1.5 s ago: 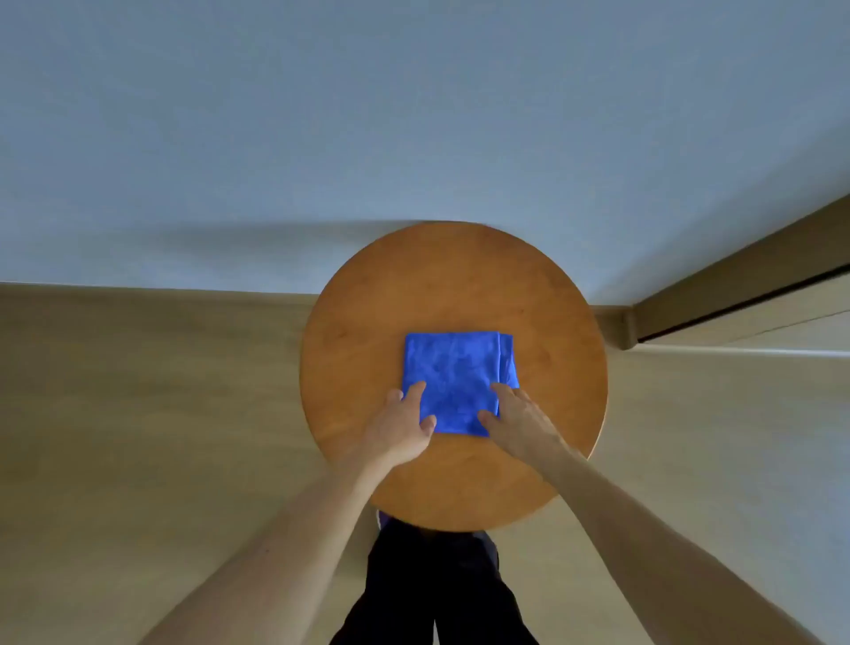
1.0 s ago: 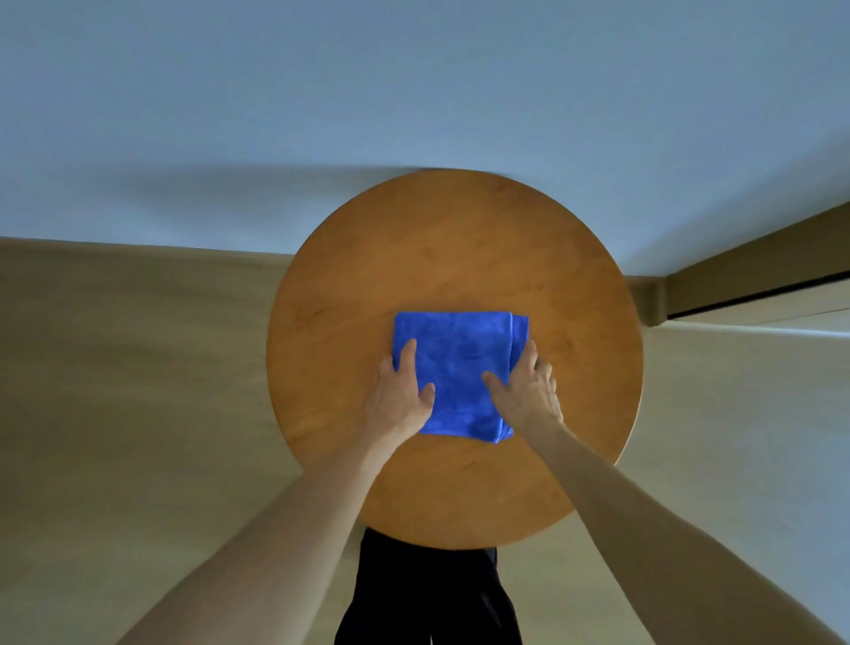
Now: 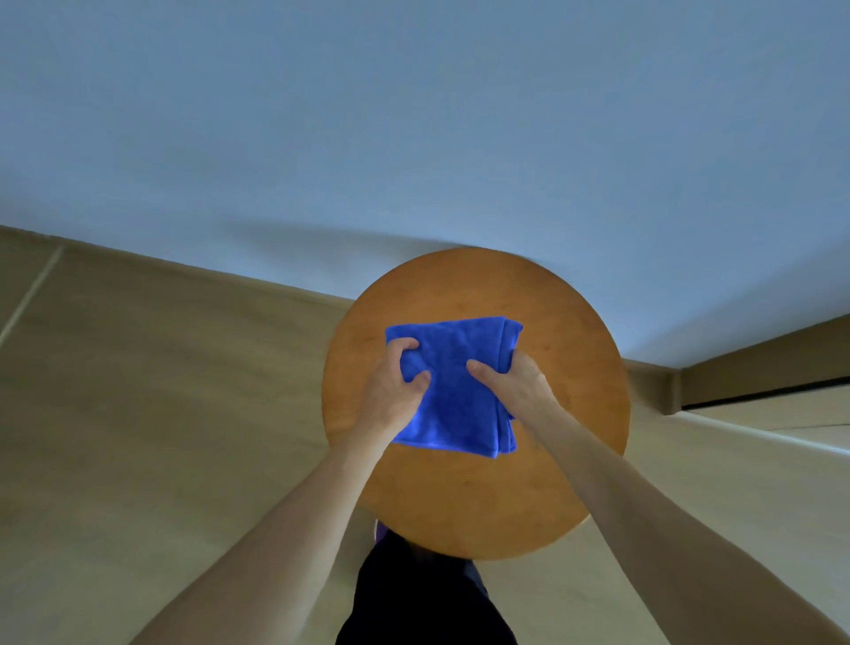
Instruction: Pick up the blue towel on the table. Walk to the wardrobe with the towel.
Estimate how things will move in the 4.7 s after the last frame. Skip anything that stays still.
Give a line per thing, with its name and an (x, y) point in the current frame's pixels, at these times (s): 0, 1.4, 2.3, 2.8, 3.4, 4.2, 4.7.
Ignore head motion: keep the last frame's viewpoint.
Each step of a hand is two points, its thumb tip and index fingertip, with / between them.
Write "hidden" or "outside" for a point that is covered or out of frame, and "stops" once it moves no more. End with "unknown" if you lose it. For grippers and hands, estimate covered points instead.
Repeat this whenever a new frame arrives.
blue towel: (453, 384) outside outside outside outside outside outside
left hand: (423, 372)/(417, 346) outside unknown
right hand: (471, 362)/(480, 358) outside outside outside outside outside outside

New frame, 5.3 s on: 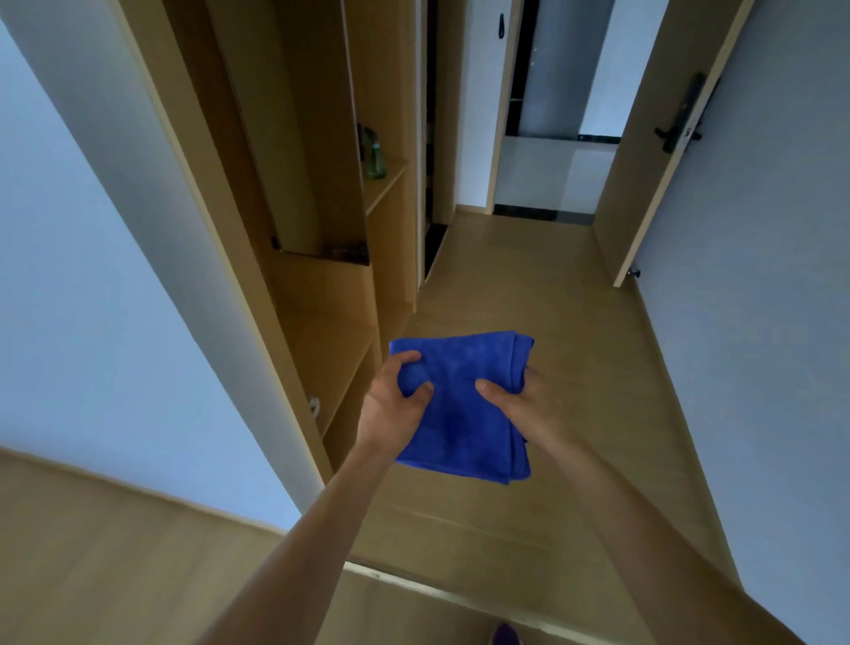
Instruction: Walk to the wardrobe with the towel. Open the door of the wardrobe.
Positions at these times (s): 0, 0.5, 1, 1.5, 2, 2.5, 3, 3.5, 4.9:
blue towel: (461, 406) (451, 299) (458, 257) (429, 220) (414, 204) (399, 203) (371, 180) (365, 148) (428, 127)
tall framed mirror: (300, 130) (300, 130) (300, 130) (300, 130) (300, 130) (300, 130) (300, 86) (288, 60) (343, 40)
left hand: (426, 378)/(419, 352) (421, 286)/(410, 270) (433, 247)/(425, 234) (412, 208)/(402, 201) (398, 198)/(385, 191) (379, 196)/(368, 185) (349, 160)/(340, 152) (349, 121)/(343, 116) (413, 102)/(408, 91)
right hand: (479, 376)/(482, 374) (463, 278)/(463, 274) (469, 237)/(466, 237) (436, 203)/(435, 202) (415, 189)/(411, 191) (395, 189)/(391, 188) (370, 159)/(361, 152) (348, 111)/(343, 111) (405, 101)/(404, 107)

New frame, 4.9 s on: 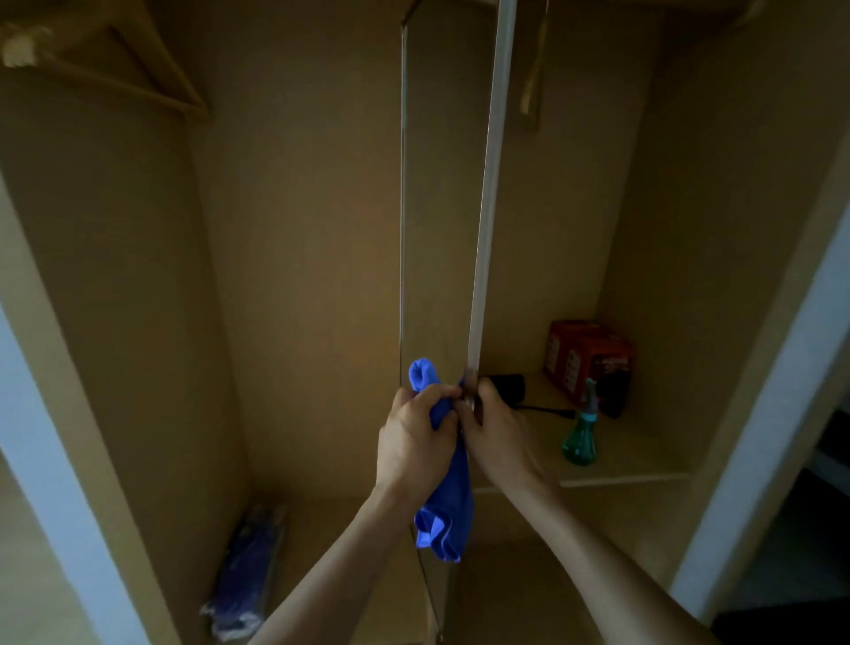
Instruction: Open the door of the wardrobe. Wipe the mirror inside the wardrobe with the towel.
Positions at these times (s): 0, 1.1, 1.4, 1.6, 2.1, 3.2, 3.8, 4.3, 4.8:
blue towel: (449, 465) (537, 479) (542, 464) (541, 456) (537, 448) (499, 431) (430, 407) (421, 408) (439, 382)
tall framed mirror: (444, 273) (456, 308) (453, 308) (453, 307) (439, 306) (453, 284) stops
left hand: (449, 405)/(460, 382) (534, 427)/(540, 390) (538, 415)/(539, 378) (532, 411)/(532, 373) (525, 404)/(522, 371) (470, 390)/(479, 361) (387, 366)/(383, 333) (376, 372)/(381, 342) (418, 348)/(402, 321)
right hand: (458, 395)/(461, 401) (539, 406)/(539, 412) (548, 393)/(548, 397) (554, 383)/(549, 391) (549, 388)/(542, 386) (524, 373)/(505, 390) (458, 374)/(443, 379) (438, 366)/(434, 355) (452, 331)/(448, 331)

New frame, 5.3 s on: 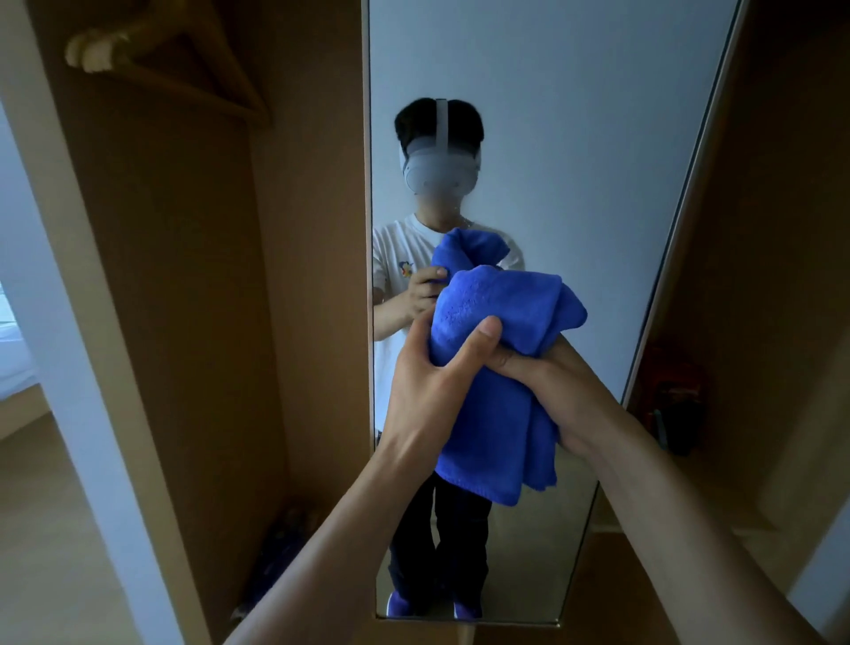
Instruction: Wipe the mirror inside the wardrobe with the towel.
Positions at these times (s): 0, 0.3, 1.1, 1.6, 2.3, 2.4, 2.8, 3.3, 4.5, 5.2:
blue towel: (499, 383) (482, 338) (450, 164) (454, 44) outside outside (430, 46) (436, 7) (489, 114) (509, 81)
left hand: (491, 321)/(475, 301) (466, 283)/(461, 249) (404, 46)/(420, 76) outside (355, 10)/outside (345, 16)/(390, 26) outside/(396, 31) outside/(392, 21) (398, 38)/(361, 24) (426, 60)/(370, 37)
right hand: (472, 355)/(468, 331) (467, 283)/(462, 269) (419, 107)/(434, 88) outside outside outside (416, 39)/outside outside (473, 104)/(461, 35) (503, 40)/outside

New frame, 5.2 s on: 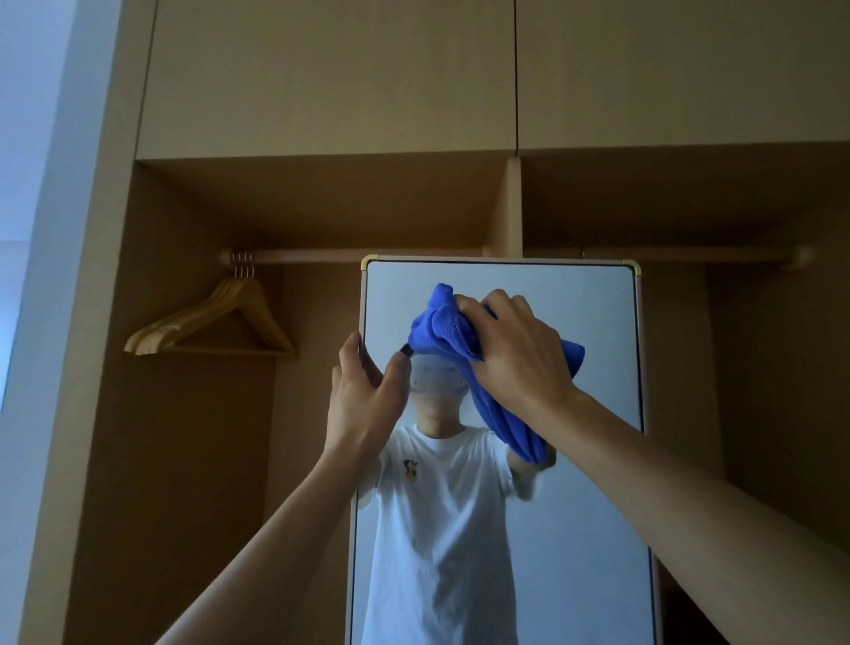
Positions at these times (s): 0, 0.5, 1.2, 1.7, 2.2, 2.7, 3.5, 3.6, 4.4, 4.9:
blue towel: (475, 362) (478, 347) (493, 373) (545, 311) (550, 351) (582, 357) (614, 338) (597, 354) (585, 328) (484, 327)
right hand: (466, 333)/(460, 300) (471, 323)/(464, 294) (481, 367)/(471, 331) (546, 288)/(540, 259) (546, 326)/(544, 298) (577, 328)/(576, 307) (620, 294)/(645, 280) (603, 310)/(622, 304) (597, 283)/(614, 285) (490, 286)/(510, 279)

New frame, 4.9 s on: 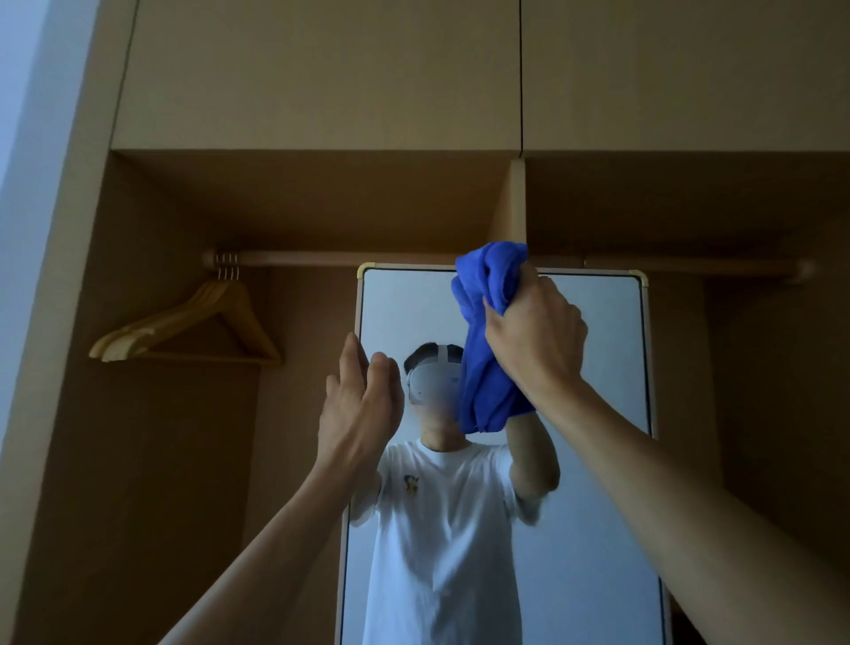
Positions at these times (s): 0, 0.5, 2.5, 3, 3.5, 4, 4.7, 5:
blue towel: (486, 336) (375, 332) (436, 358) (400, 359) (395, 454) (403, 388) (418, 458) (464, 369)
left hand: (385, 356)/(363, 339) (344, 344)/(368, 334) (366, 361)/(352, 347) (324, 373)/(371, 387) (307, 393)/(376, 420) (324, 406)/(367, 422) (340, 423)/(374, 448) (370, 427)/(366, 432)
right hand: (493, 292)/(515, 286) (372, 302)/(394, 281) (445, 321)/(458, 304) (396, 327)/(387, 309) (405, 461)/(379, 423) (397, 369)/(393, 337) (414, 451)/(398, 410) (463, 348)/(455, 320)

